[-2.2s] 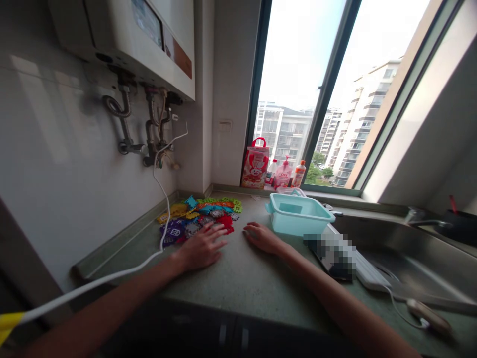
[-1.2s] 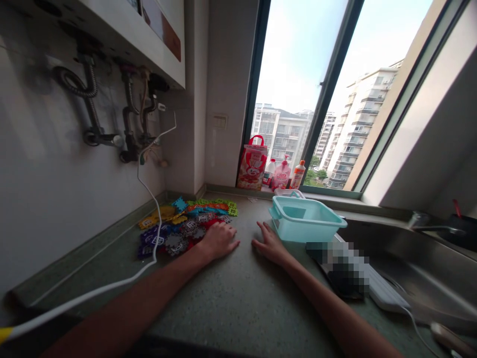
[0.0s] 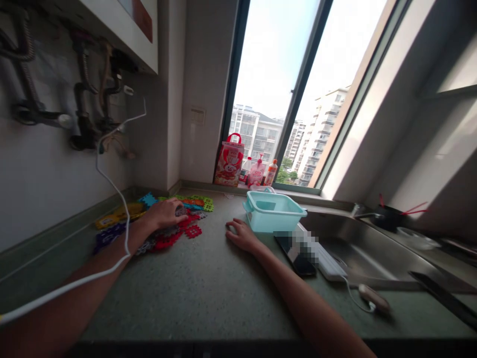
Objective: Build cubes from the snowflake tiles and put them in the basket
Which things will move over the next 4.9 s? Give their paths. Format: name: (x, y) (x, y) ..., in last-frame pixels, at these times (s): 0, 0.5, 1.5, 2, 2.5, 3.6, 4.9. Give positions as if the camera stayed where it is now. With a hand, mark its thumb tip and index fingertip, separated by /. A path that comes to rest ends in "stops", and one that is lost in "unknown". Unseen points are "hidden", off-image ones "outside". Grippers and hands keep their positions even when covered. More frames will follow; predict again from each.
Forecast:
stack of gray snowflake tiles: hidden hidden (210, 236) (217, 238) (218, 238) (214, 240) (231, 234)
left hand: (190, 215)/(185, 208) (198, 213)/(193, 200) (171, 241)/(174, 223) (150, 249)/(157, 239) (159, 221)/(161, 212) (178, 239)/(180, 215) (211, 241)/(214, 234)
right hand: (229, 233)/(228, 224) (230, 233)/(228, 224) (213, 247)/(209, 229) (221, 243)/(215, 238) (222, 244)/(217, 238) (213, 252)/(213, 236) (228, 240)/(228, 232)

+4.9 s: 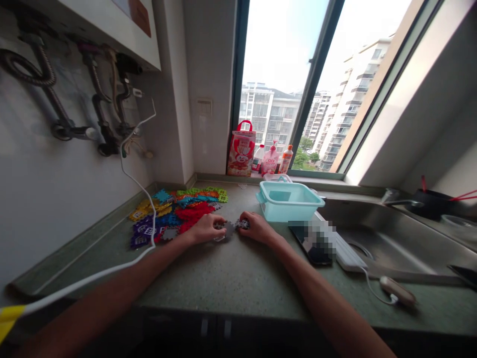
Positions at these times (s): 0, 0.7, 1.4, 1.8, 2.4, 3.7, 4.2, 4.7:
stack of gray snowflake tiles: (243, 225) (229, 233) (241, 225) (245, 225) (250, 228) (241, 222) (241, 225) (239, 227)
left hand: (225, 232)/(227, 225) (216, 243)/(214, 240) (226, 242)/(230, 235) (229, 256)/(238, 229) (226, 236)/(228, 225) (227, 236)/(231, 224) (234, 234)/(236, 217) (235, 235)/(236, 218)
right hand: (241, 231)/(241, 223) (236, 238)/(229, 226) (243, 230)/(239, 224) (255, 226)/(253, 216) (263, 241)/(267, 233) (243, 231)/(241, 221) (244, 237)/(244, 220) (245, 235)/(241, 224)

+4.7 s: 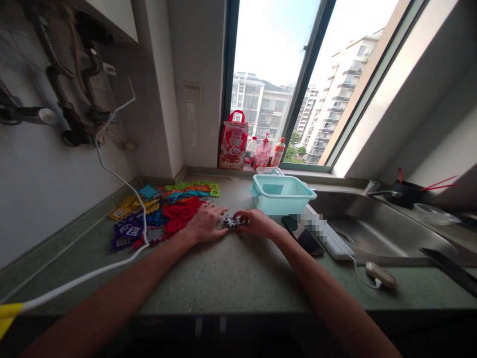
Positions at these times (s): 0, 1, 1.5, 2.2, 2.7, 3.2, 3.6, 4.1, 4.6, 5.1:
left hand: (228, 230)/(229, 213) (225, 231)/(229, 210) (227, 231)/(231, 211) (227, 231)/(230, 210) (227, 232)/(223, 230) (223, 228)/(225, 225) (222, 226)/(223, 227) (223, 229)/(223, 228) (226, 232)/(226, 232) (229, 232)/(227, 232)
right hand: (239, 230)/(234, 219) (239, 230)/(234, 220) (237, 230)/(233, 221) (234, 234)/(235, 219) (238, 230)/(242, 230) (242, 226)/(241, 229) (241, 225)/(239, 227) (244, 233)/(246, 234) (242, 234)/(246, 236) (243, 235)/(248, 233)

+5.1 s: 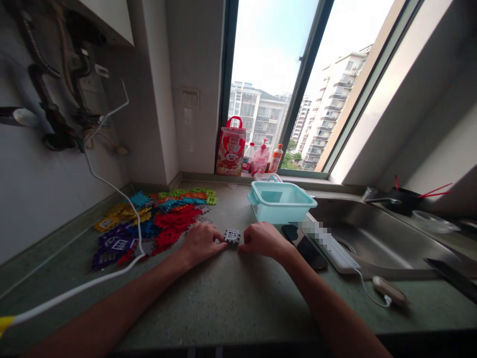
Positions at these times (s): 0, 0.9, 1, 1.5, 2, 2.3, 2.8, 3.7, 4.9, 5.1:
stack of gray snowflake tiles: (232, 237) (231, 236) (231, 236) (231, 236) (231, 236) (231, 236) (231, 236) (229, 234) (223, 236) (222, 234)
left hand: (226, 244)/(223, 244) (195, 265)/(194, 246) (193, 267)/(191, 249) (186, 237)/(195, 230) (190, 235)/(195, 227) (221, 235)/(228, 225) (206, 223)/(211, 222) (204, 233)/(207, 226) (202, 232)/(203, 226) (202, 231)/(203, 225)
right hand: (241, 248)/(247, 244) (201, 240)/(205, 230) (196, 239)/(203, 229) (237, 232)/(233, 222) (239, 234)/(235, 226) (243, 226)/(241, 221) (242, 227)/(239, 224) (235, 235)/(235, 227) (219, 233)/(226, 228) (219, 233)/(225, 226)

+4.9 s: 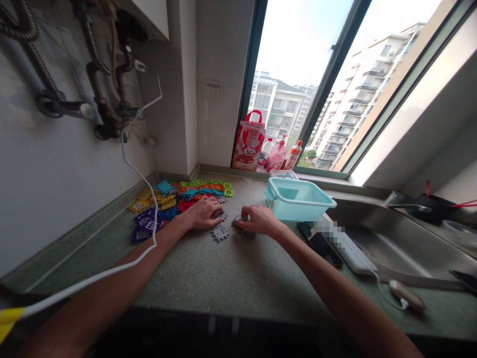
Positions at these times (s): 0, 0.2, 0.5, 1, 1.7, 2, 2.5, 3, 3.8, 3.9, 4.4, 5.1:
stack of gray snowflake tiles: (241, 226) (240, 224) (248, 229) stops
gray snowflake tile with white print: (220, 233) (220, 233) (220, 233) (220, 233) (220, 233) (220, 233) (220, 233) (220, 233) (220, 233) (220, 233) (222, 229) (248, 220)
plain gray snowflake tile: (221, 217) (221, 217) (221, 217) (221, 217) (221, 217) (221, 217) (221, 217) (223, 215) (250, 222) (251, 221) (251, 221) hidden
left hand: (222, 220)/(222, 215) (222, 220)/(223, 215) (222, 220)/(223, 215) (222, 220)/(224, 213) (242, 235)/(237, 229) (242, 235)/(237, 230) (232, 225)/(231, 220) (223, 220)/(226, 215) (249, 229)/(252, 210) (246, 226)/(248, 210) (218, 234)/(223, 225) (247, 225)/(244, 213)
right hand: (238, 223)/(244, 219) (238, 223)/(243, 217) (250, 224)/(249, 217) (257, 232)/(256, 225) (265, 235)/(261, 237) (263, 234)/(261, 238) (267, 229)/(264, 232) (264, 221)/(259, 218) (267, 215)/(263, 210) stops

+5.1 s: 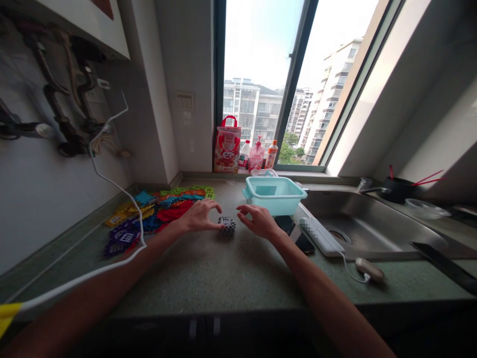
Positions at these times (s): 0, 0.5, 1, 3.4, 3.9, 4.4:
left hand: (222, 226)/(220, 214) (203, 212)/(203, 214) (202, 213)/(201, 217) unknown
right hand: (239, 215)/(236, 211) (223, 243)/(210, 220) (224, 241)/(218, 227) unknown

